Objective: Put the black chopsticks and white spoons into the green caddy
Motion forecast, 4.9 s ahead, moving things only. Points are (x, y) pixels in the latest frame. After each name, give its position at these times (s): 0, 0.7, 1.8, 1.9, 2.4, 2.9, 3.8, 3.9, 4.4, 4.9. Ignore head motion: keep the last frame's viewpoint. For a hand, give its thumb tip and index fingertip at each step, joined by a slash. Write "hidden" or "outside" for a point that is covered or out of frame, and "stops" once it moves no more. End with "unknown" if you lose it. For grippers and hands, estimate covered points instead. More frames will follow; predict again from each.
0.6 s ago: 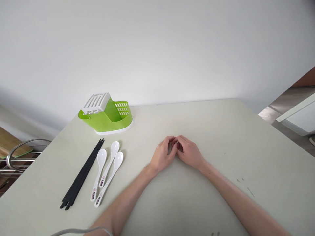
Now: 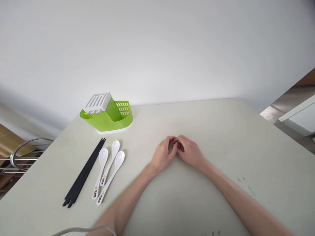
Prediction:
bunch of black chopsticks: (85, 173) (85, 173) (85, 173) (85, 173) (85, 173) (82, 172) (74, 161) (71, 162) (140, 164) (161, 164)
left hand: (177, 145)/(178, 140) (176, 145)/(178, 141) (176, 144)/(177, 140) (176, 144)/(177, 140) (151, 143)/(151, 136) (84, 176)/(72, 170) (76, 172)/(72, 173) (74, 170)/(70, 170) (136, 168)/(135, 170) (153, 171)/(151, 172)
right hand: (178, 147)/(174, 146) (177, 147)/(174, 146) (175, 145)/(173, 146) (175, 145)/(173, 146) (174, 145)/(174, 147) (175, 146)/(174, 147) (175, 146)/(174, 148) (175, 146)/(174, 148) (176, 141)/(177, 143) (178, 138)/(178, 141)

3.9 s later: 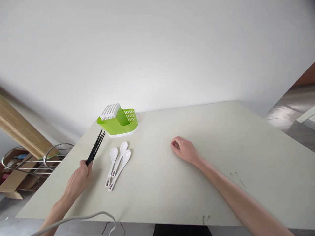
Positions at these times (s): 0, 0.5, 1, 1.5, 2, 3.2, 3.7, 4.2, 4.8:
bunch of white spoons: (118, 163) (118, 163) (118, 163) (118, 163) (118, 163) (118, 155) (165, 151) (191, 154) (196, 158)
bunch of black chopsticks: (92, 155) (141, 155) (159, 158) stops
left hand: (93, 163)/(90, 164) (139, 161)/(138, 163) (154, 166)/(153, 167) (158, 167)/(154, 160) (124, 162)/(114, 153) (117, 162)/(117, 169) (162, 158)/(160, 167) (186, 161)/(183, 165) (190, 165)/(187, 165)
right hand: (173, 145)/(173, 146) (174, 140)/(175, 142) (175, 138)/(176, 140) (176, 136)/(177, 140) (178, 135)/(178, 139) (189, 144)/(190, 150) (208, 170)/(209, 175) (210, 168)/(210, 173) (210, 168)/(210, 173)

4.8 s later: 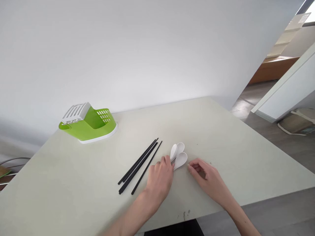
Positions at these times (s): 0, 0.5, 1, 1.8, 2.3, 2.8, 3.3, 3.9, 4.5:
green utensil caddy: (90, 125) (90, 125) (90, 125) (90, 125) (92, 125) (109, 121) (145, 119) (153, 121) (153, 121)
bunch of white spoons: (177, 157) (179, 162) (178, 163) (172, 171) stops
left hand: (172, 165)/(168, 166) (174, 172)/(171, 171) (170, 175)/(172, 171) (128, 144)/(124, 134) (85, 127)/(75, 117) (114, 125)/(105, 112) (148, 124)/(146, 109) (123, 131)/(124, 123) (136, 150)/(137, 151)

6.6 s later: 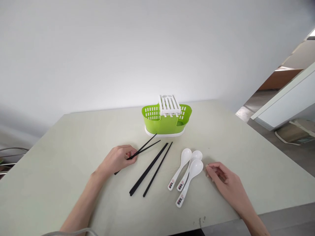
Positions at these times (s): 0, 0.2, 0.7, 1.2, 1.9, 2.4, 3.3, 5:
pair of black chopsticks: (137, 153) (140, 152) (130, 143) (149, 160) (149, 161) (149, 160) (154, 160) (144, 102)
left hand: (135, 156)/(134, 159) (139, 154)/(139, 156) (132, 138)/(131, 142) (149, 151)/(151, 154) (143, 149)/(154, 149) (145, 151)/(156, 151) (143, 147)/(152, 154) (149, 97)/(146, 109)
right hand: (207, 167)/(207, 171) (207, 167)/(207, 171) (211, 166)/(211, 170) (161, 185)/(158, 172) (169, 179)/(166, 179) (171, 177)/(168, 174) (193, 176)/(181, 181) (223, 171)/(214, 173)

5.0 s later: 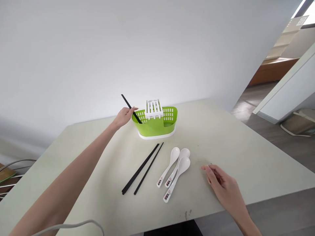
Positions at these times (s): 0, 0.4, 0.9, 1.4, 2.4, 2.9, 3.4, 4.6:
pair of black chopsticks: (140, 169) (140, 169) (140, 169) (140, 169) (140, 164) (140, 168) (139, 167) (146, 146)
left hand: (136, 105)/(136, 115) (139, 107)/(140, 116) (135, 112)/(134, 115) (142, 142)/(140, 144) (138, 166)/(134, 172) (138, 167)/(135, 175) (136, 167)/(135, 175) (145, 149)/(150, 152)
right hand: (206, 168)/(201, 170) (206, 168)/(201, 171) (205, 169)/(201, 170) (205, 169)/(202, 171) (204, 170)/(202, 173) (204, 171)/(202, 171) (204, 171)/(203, 174) (157, 175)/(156, 170)

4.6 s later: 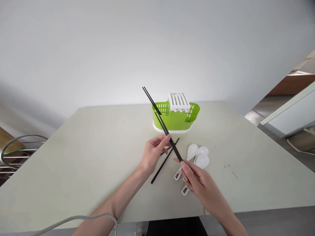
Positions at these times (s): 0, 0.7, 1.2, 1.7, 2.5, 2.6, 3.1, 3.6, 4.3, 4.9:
pair of black chopsticks: (168, 135) (159, 147) (162, 148) (165, 150) (167, 151) (166, 151) (167, 153) (161, 144) (127, 94) (148, 98)
left hand: (171, 137)/(172, 141) (155, 141)/(158, 148) (153, 139)/(156, 148) (153, 138)/(156, 148) (152, 138)/(155, 144) (153, 138)/(155, 145) (155, 141)/(155, 150) (143, 133)/(146, 137) (115, 85)/(115, 92) (147, 91)/(144, 96)
right hand: (183, 164)/(175, 160) (178, 167)/(176, 176) (184, 168)/(177, 167) (189, 169)/(182, 164) (192, 168)/(184, 165) (193, 168)/(184, 165) (194, 172)/(184, 169) (210, 170)/(201, 160) (227, 165)/(224, 160) (227, 165)/(221, 161)

